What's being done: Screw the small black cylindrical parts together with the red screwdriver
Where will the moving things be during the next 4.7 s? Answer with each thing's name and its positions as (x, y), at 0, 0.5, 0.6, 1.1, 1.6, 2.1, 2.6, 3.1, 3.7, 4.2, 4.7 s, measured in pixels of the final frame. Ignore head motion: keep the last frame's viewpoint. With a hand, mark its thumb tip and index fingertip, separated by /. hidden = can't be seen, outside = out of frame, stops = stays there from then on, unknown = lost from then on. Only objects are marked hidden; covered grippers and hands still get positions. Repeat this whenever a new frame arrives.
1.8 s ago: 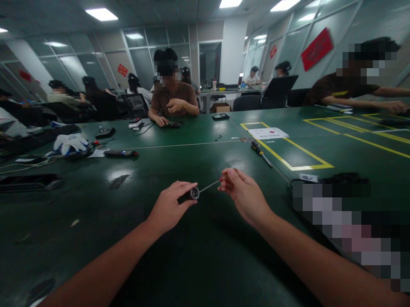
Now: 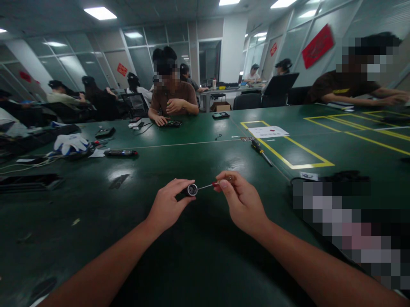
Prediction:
right hand: (220, 180)/(215, 178) (217, 183)/(213, 181) (217, 183)/(212, 181) (217, 183)/(212, 180) (217, 184)/(212, 183) (216, 184)/(211, 183) (217, 184)/(212, 184) (219, 180)/(214, 180) (220, 178)/(215, 178) (216, 179)/(212, 178) (221, 172)/(215, 175)

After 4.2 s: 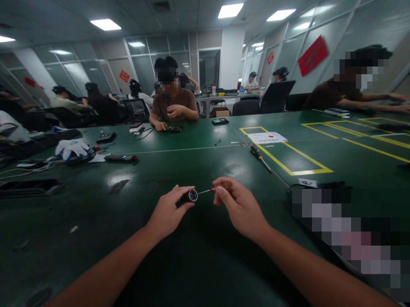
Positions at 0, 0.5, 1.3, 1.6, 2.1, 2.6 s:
black cylinder with silver rim: (188, 197) (188, 198) (188, 199) (188, 199) (187, 199) (193, 204)
small round black insert: hidden hidden (192, 198) (193, 199) (204, 208) (204, 208)
left hand: (191, 202)/(196, 188) (191, 204)/(195, 188) (190, 203)/(195, 189) (191, 204)/(196, 189) (190, 203)/(194, 188) (192, 209)/(200, 202)
right hand: (216, 187)/(212, 185) (220, 179)/(215, 183) (227, 176)/(220, 179) (219, 185)/(213, 185) (217, 188)/(212, 187) (227, 180)/(221, 178)

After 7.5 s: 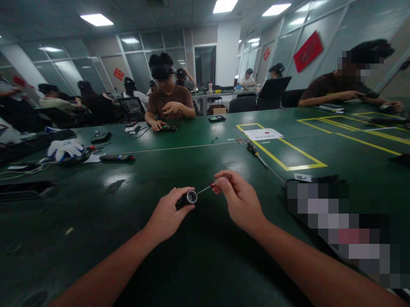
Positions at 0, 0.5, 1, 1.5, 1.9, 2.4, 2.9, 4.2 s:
right hand: (219, 177)/(214, 177) (214, 182)/(209, 181) (214, 181)/(209, 181) (210, 189)/(205, 186) (212, 182)/(210, 182) (224, 169)/(220, 175) (214, 178)/(210, 179) (222, 173)/(217, 178)

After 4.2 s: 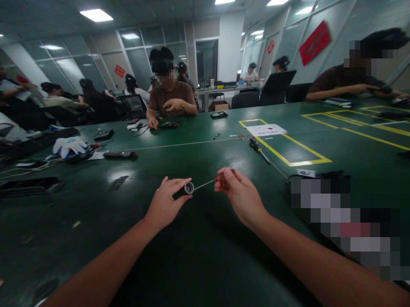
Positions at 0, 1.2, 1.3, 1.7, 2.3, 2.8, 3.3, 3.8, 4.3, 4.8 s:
black cylinder with silver rim: (186, 189) (186, 189) (186, 191) (187, 191) (187, 191) (187, 192) (188, 193) (188, 192) (187, 192) (191, 197)
left hand: (188, 193)/(192, 179) (189, 195)/(193, 180) (189, 195)/(193, 181) (190, 196)/(193, 182) (190, 197)/(193, 181) (190, 197)/(193, 181) (190, 197)/(195, 183) (190, 198)/(194, 182) (189, 197)/(194, 182) (191, 201)/(199, 188)
right hand: (224, 168)/(219, 173) (218, 176)/(210, 178) (221, 174)/(210, 180) (220, 169)/(214, 174) (222, 168)/(216, 174) (216, 175)/(214, 173) (220, 169)/(216, 174) (220, 169)/(217, 173) (213, 176)/(211, 175) (219, 170)/(215, 177)

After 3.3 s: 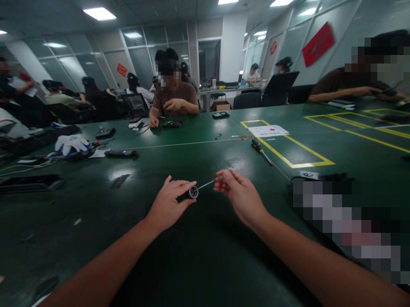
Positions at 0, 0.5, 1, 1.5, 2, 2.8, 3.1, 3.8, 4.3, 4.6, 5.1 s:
right hand: (223, 169)/(219, 175) (223, 169)/(219, 174) (216, 176)/(214, 175) (222, 170)/(218, 178) (223, 170)/(219, 175) (221, 173)/(216, 176) (222, 170)/(218, 176) (222, 173)/(217, 175) (220, 174)/(215, 177) stops

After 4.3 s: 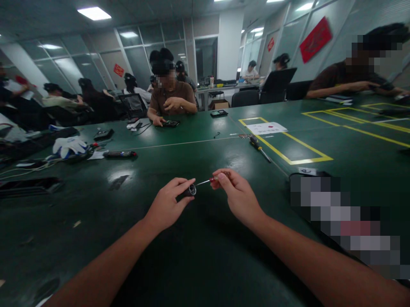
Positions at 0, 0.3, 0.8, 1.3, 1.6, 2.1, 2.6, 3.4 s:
small round black insert: hidden (191, 190) (191, 194) (191, 193) (192, 194) (191, 193) (211, 206) (211, 205)
left hand: (190, 195)/(196, 179) (188, 194)/(195, 182) (187, 195)/(196, 184) (188, 194)/(196, 184) (187, 196)/(196, 185) (188, 196)/(196, 184) (188, 196)/(193, 184) (211, 209)/(212, 204)
right hand: (217, 173)/(213, 175) (217, 174)/(212, 176) (216, 176)/(211, 177) (217, 175)/(213, 177) (215, 177)/(211, 180) (214, 180)/(209, 179) (217, 175)/(212, 176) (223, 167)/(219, 171)

